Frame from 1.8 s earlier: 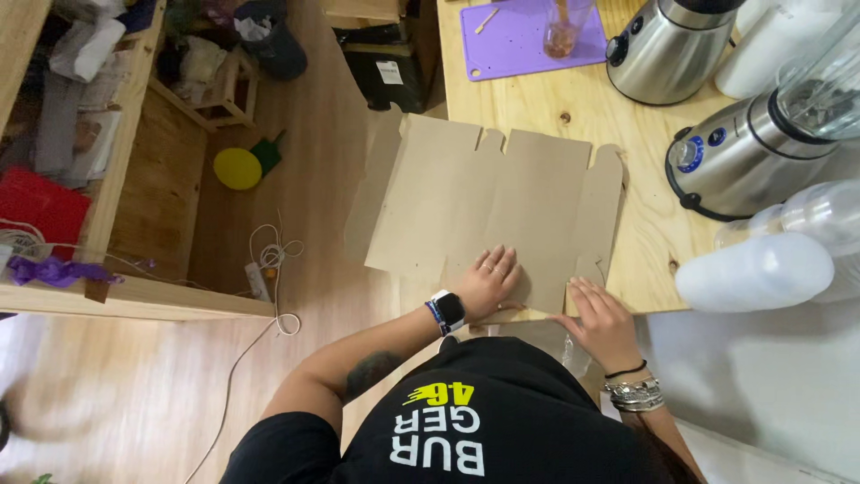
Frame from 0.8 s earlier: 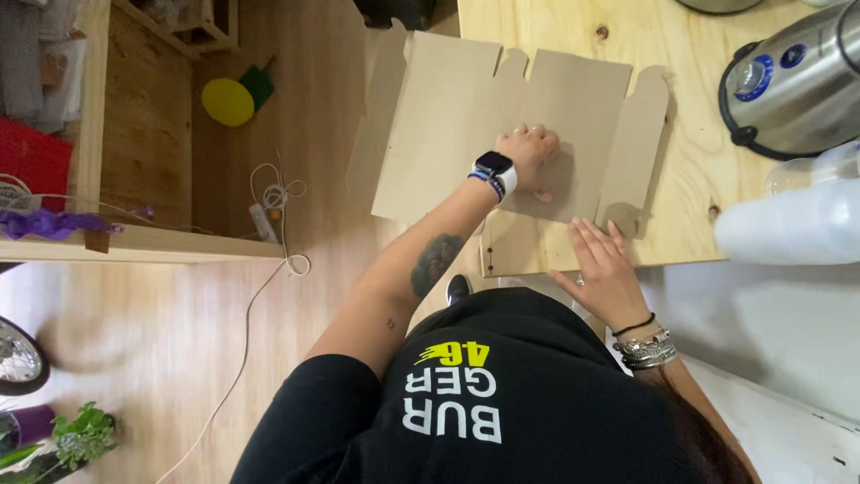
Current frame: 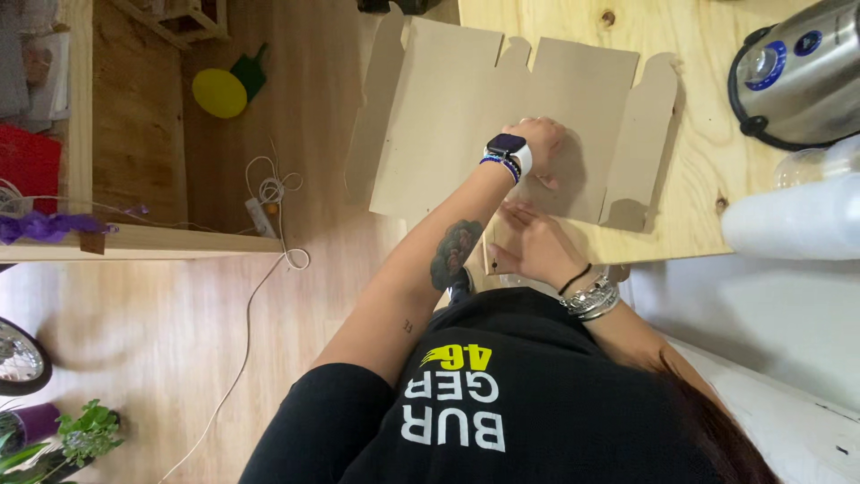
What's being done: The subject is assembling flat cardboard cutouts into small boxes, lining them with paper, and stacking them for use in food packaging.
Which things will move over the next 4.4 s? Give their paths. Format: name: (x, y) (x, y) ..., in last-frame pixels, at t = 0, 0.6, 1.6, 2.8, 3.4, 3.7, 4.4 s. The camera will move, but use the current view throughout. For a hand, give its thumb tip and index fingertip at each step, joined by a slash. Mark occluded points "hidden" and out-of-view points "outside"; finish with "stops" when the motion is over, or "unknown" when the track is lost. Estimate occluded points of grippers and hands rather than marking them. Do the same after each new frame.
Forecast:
brown cardboard box cutout: (511, 129) (503, 134) (555, 154) stops
left hand: (555, 192)/(550, 152) (546, 189)/(542, 153) (480, 251)/(503, 223) (523, 288)/(519, 228) (503, 289)/(516, 229) (499, 291)/(526, 233) (495, 291)/(529, 235)
right hand: (488, 248)/(498, 209) (557, 256)/(581, 225) (565, 240)/(564, 207) (521, 230)/(564, 156) (550, 237)/(572, 169) (572, 233)/(575, 176) (572, 232)/(577, 171)

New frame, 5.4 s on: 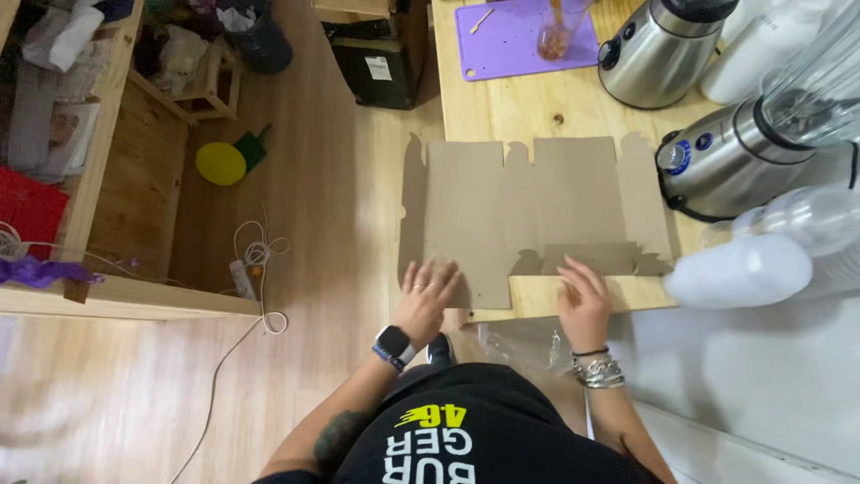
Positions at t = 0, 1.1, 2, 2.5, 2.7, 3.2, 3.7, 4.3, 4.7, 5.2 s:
brown cardboard box cutout: (527, 212) (577, 185) (579, 188) (585, 183) (586, 182) (586, 189) (583, 184) (586, 181) (582, 178) (602, 175)
left hand: (435, 310)/(462, 273) (514, 277)/(533, 248) (513, 260)/(503, 254) (512, 242)/(505, 218) (518, 243)/(504, 220) (511, 227)/(504, 222) (507, 229)/(501, 223) (514, 239)/(503, 224) (432, 255)/(465, 231) (462, 264)/(478, 236)
right hand: (562, 284)/(562, 269) (604, 276)/(600, 250) (557, 259)/(569, 238) (546, 247)/(556, 236) (541, 269)/(555, 249) (498, 289)/(509, 266) (484, 286)/(497, 260) (548, 273)/(559, 252) (573, 281)/(580, 261) (608, 248)/(631, 221)

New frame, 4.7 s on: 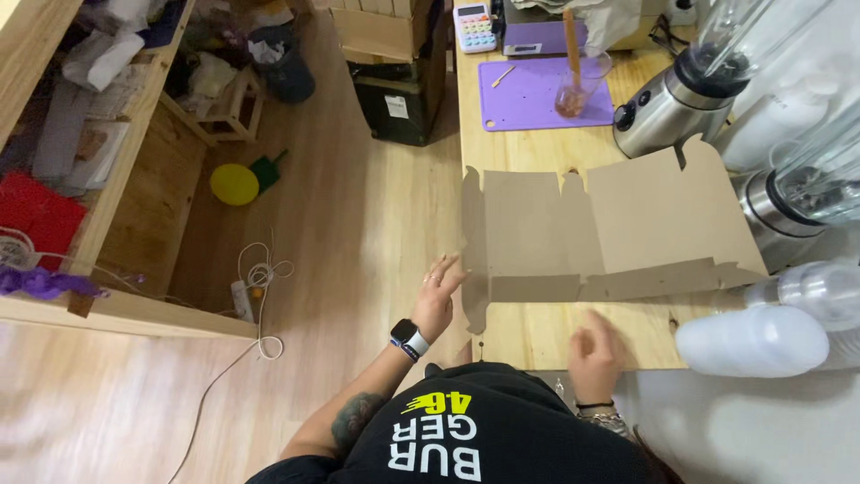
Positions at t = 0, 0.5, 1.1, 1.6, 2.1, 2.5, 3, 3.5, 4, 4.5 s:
brown cardboard box cutout: (589, 231) (608, 231) (613, 235) (612, 240) (609, 240) (611, 239) (616, 237) (614, 233) stops
left hand: (436, 295)/(470, 274) (465, 306)/(483, 279) (496, 332)/(503, 279) (507, 313)/(499, 282) (499, 296)/(496, 285) (494, 306)/(491, 279) (485, 298)/(499, 278) (495, 297)/(501, 274) (486, 277)/(489, 263) (503, 261)/(500, 266)
right hand: (576, 332)/(583, 312) (613, 303)/(636, 279) (514, 342)/(523, 302) (502, 349)/(504, 340) (499, 349)/(504, 316) (499, 343)/(502, 311) (486, 340)/(486, 317) (482, 340)/(489, 337) (511, 337)/(499, 323) (587, 327)/(612, 285)

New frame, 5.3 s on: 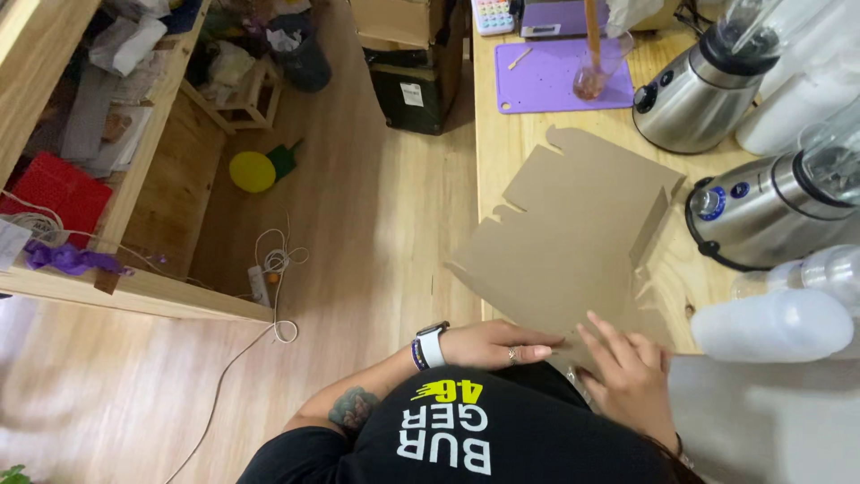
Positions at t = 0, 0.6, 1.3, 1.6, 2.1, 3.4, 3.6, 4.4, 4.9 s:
brown cardboard box cutout: (571, 249) (530, 272) (524, 233) (523, 231) (512, 249) (515, 252) (515, 252) (520, 246) (523, 241)
left hand: (542, 353)/(561, 342) (436, 262)/(439, 219) (443, 241)/(444, 248) (445, 249)/(445, 255) (452, 300)/(445, 303) (533, 345)/(549, 320) (532, 344)/(548, 318) (534, 327)/(561, 319) (556, 290)/(556, 276)
right hand: (581, 363)/(580, 331) (640, 361)/(618, 352) (640, 325)/(646, 268) (581, 366)/(589, 310) (633, 333)/(616, 295) (593, 340)/(594, 327) (613, 345)/(615, 327) (574, 353)/(596, 321) (590, 305)/(621, 288)

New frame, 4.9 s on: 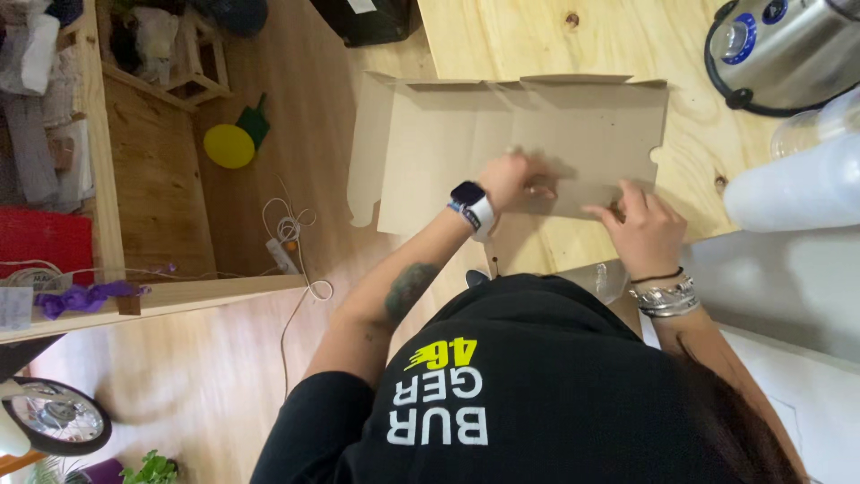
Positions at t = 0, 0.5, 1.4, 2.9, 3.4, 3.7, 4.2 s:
brown cardboard box cutout: (500, 156) (502, 149) (492, 151) (519, 151) stops
left hand: (551, 200)/(548, 184) (551, 199)/(542, 166) (511, 184)/(513, 166) (509, 260)/(490, 210) (508, 259)/(489, 213) (474, 267)/(480, 220) (455, 247)/(466, 208)
right hand: (588, 211)/(621, 184) (572, 241)/(575, 215) (511, 241)/(510, 223) (504, 215)/(533, 144) (512, 210)/(538, 141) (524, 213)/(550, 141) (612, 204)/(638, 181)

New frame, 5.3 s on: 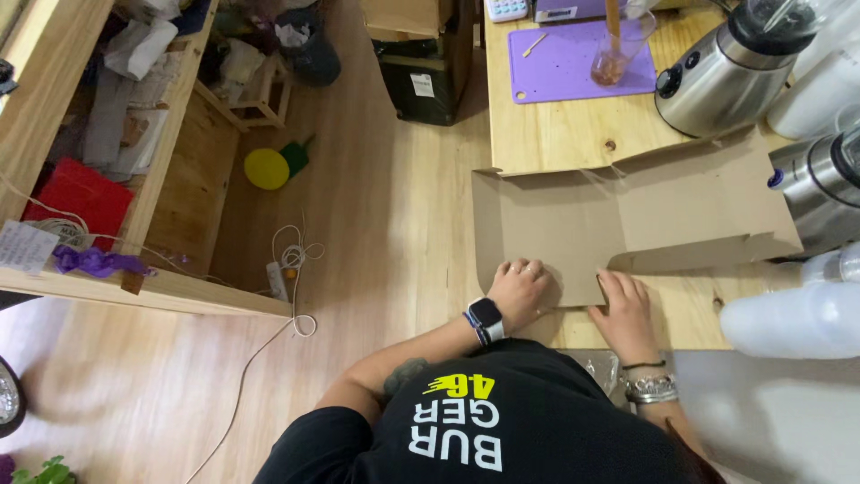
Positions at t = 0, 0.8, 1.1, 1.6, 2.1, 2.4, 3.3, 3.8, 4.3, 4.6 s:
brown cardboard box cutout: (611, 222) (604, 203) (605, 204) (600, 203) (600, 204) (604, 202) (645, 216) stops
left hand: (548, 315)/(546, 283) (552, 257)/(545, 244) (555, 264)/(540, 224) (548, 262)/(539, 225) (537, 244)/(535, 222) (537, 238)/(536, 229) (523, 259)/(512, 225) (513, 268)/(521, 249) (522, 275)/(522, 254) (515, 267)/(520, 256)
right hand: (590, 312)/(598, 272) (573, 258)/(604, 254) (590, 258)/(618, 273) (560, 266)/(571, 281) (533, 254)/(532, 266) (534, 257)/(534, 269) (646, 282)/(696, 282) (545, 316)/(564, 317) (540, 294)/(558, 297) (532, 265)/(559, 283)

